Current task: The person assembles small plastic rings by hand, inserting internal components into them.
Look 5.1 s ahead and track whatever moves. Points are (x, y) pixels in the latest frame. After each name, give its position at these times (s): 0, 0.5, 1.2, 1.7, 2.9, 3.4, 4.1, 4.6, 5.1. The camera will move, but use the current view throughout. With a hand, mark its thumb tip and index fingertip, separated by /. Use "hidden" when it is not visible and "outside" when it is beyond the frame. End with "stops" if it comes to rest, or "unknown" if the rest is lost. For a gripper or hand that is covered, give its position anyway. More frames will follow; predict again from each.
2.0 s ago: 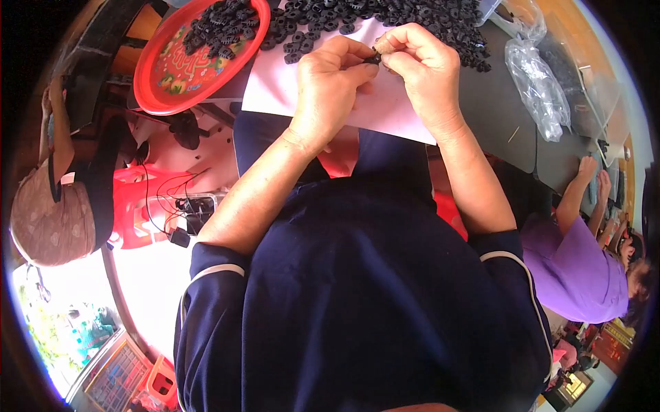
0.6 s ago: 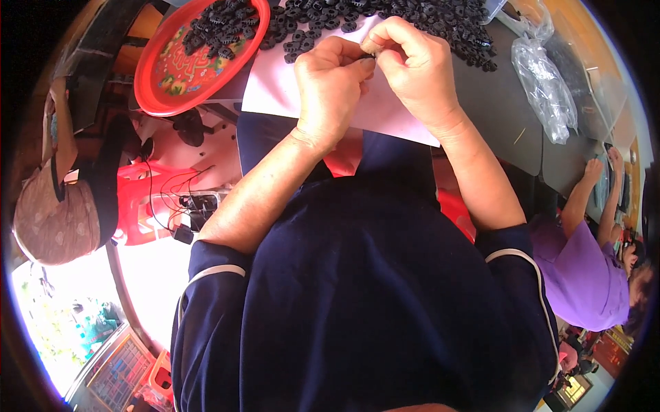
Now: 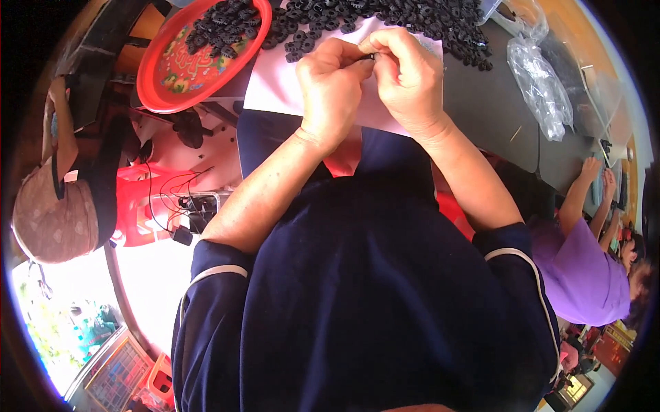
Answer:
left hand: (370, 63)/(366, 59) (371, 63)/(368, 55) (367, 63)/(365, 52) (366, 63)/(363, 57) (363, 59)/(362, 53) (366, 64)/(366, 56) (362, 65)/(359, 65) (344, 55)/(347, 58) (353, 56)/(350, 57)
right hand: (384, 54)/(371, 44) (392, 53)/(384, 42) (381, 52)/(378, 43) (380, 49)/(372, 36) (385, 52)/(368, 42) (378, 51)/(361, 44) (380, 52)/(360, 44) (347, 68)/(355, 53) (372, 58)/(368, 51)

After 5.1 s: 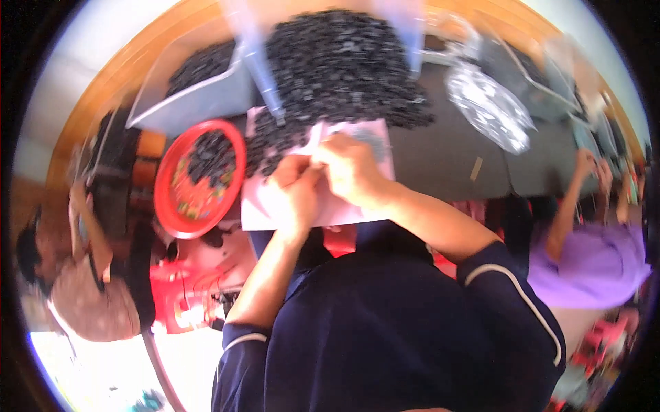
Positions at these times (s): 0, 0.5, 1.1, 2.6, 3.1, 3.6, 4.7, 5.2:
left hand: (313, 165)/(311, 166) (325, 169)/(321, 168) (315, 161)/(315, 157) (319, 154)/(321, 143) (321, 164)/(321, 152) (325, 147)/(318, 149) (276, 129)/(254, 109) (299, 144)/(281, 129)
right hand: (323, 167)/(316, 165) (337, 165)/(328, 168) (325, 153)/(313, 146) (378, 133)/(372, 123) (364, 141)/(359, 132) (342, 146)/(339, 134) (323, 149)/(325, 145) (330, 140)/(331, 139)

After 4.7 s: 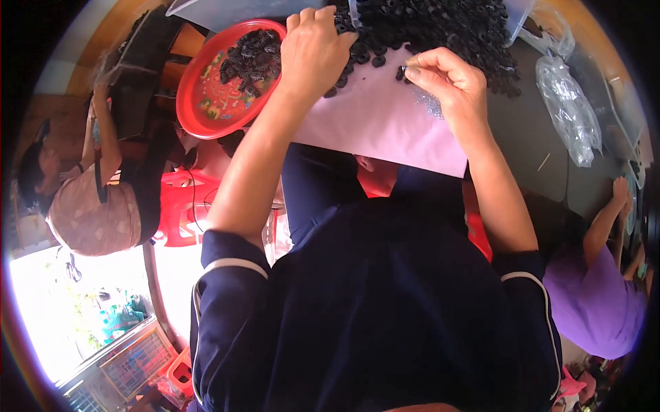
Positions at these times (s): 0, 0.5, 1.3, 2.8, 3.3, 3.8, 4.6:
small black plastic ring: hidden hidden hidden (400, 93) (407, 105) (407, 105) (374, 58)
left hand: (354, 36)/(333, 10) (377, 61)/(360, 38) (394, 52)/(390, 44) (398, 95)/(400, 92) (404, 107)/(406, 103) (407, 111)/(406, 107) (366, 62)/(372, 61)
right hand: (410, 72)/(413, 69) (420, 66)/(421, 66) (430, 61)/(430, 60) (413, 90)/(412, 83) (419, 76)/(421, 70) (411, 65)/(412, 60) (378, 123)/(374, 113)

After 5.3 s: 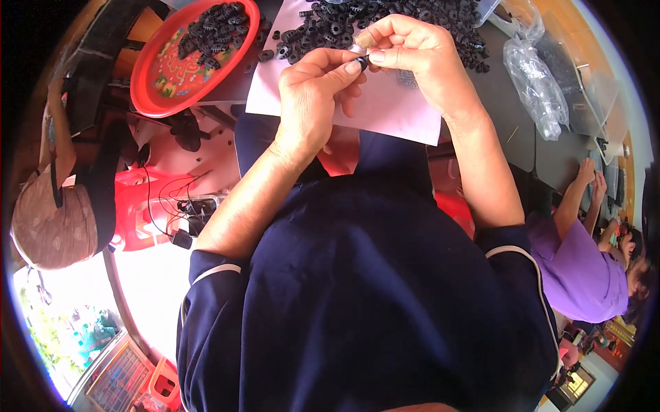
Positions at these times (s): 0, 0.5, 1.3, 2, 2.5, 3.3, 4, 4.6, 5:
small black plastic ring: (362, 63) (363, 63) (366, 66) (369, 73) (370, 73) (370, 70) (374, 73) hidden hidden
left hand: (354, 65)/(357, 62) (355, 63)/(357, 61) (363, 71)/(362, 67) (371, 75)/(369, 72) (370, 74)/(370, 71) (372, 75)/(368, 68) (366, 76)/(364, 72) (367, 85)/(369, 78) (383, 79)/(370, 73)
right hand: (375, 53)/(362, 44) (367, 55)/(360, 47) (379, 63)/(369, 54) (381, 65)/(367, 59) (377, 67)/(367, 62) (388, 66)/(371, 55) (384, 73)/(376, 65) (403, 64)/(412, 56) (404, 65)/(410, 58)

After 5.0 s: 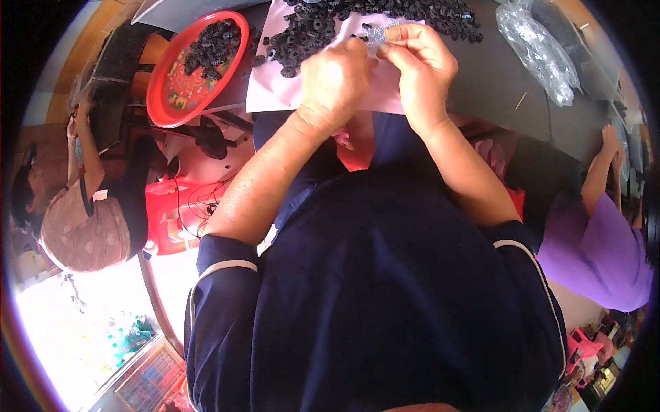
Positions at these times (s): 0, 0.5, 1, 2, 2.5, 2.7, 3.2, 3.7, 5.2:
left hand: (371, 62)/(358, 60) (355, 59)/(348, 60) (212, 25)/(208, 16) (353, 49)/(349, 45) (389, 62)/(385, 55) (383, 55)/(377, 49) (363, 49)/(354, 48) (321, 27)/(308, 19) (358, 67)/(358, 56)
right hand: (384, 45)/(388, 36) (383, 44)/(385, 35) (411, 48)/(408, 37) (413, 38)/(411, 28) (425, 48)/(421, 38) (421, 43)/(418, 35) (368, 38)/(358, 32) (377, 27)/(371, 20) (384, 27)/(383, 22)

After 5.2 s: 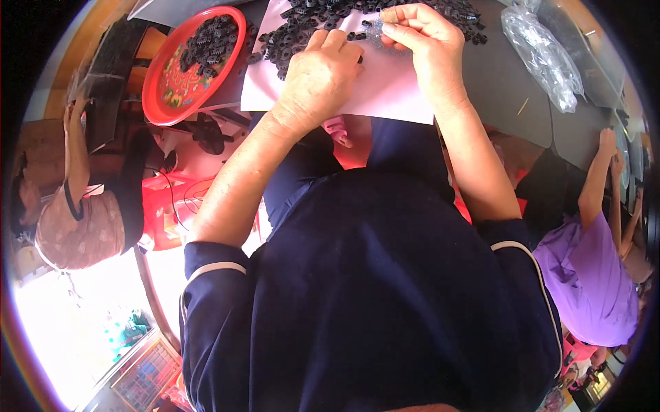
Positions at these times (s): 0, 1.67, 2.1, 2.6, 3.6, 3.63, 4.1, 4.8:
small black plastic ring: (359, 60) (358, 50) (360, 53) (361, 61) (356, 59) (353, 56) (303, 2) (351, 47)
left hand: (358, 67)/(358, 55) (360, 58)/(359, 47) (363, 61)/(359, 51) (363, 69)/(360, 61) (357, 64)/(354, 59) (354, 62)/(352, 58) (296, 6)/(301, 4) (345, 48)/(348, 44)
right hand: (387, 26)/(385, 22) (378, 35)/(372, 25) (369, 40)/(368, 32) (362, 50)/(359, 36) (353, 37)/(349, 31) (353, 36)/(347, 31) (313, 64)/(311, 53) (369, 32)/(362, 19)

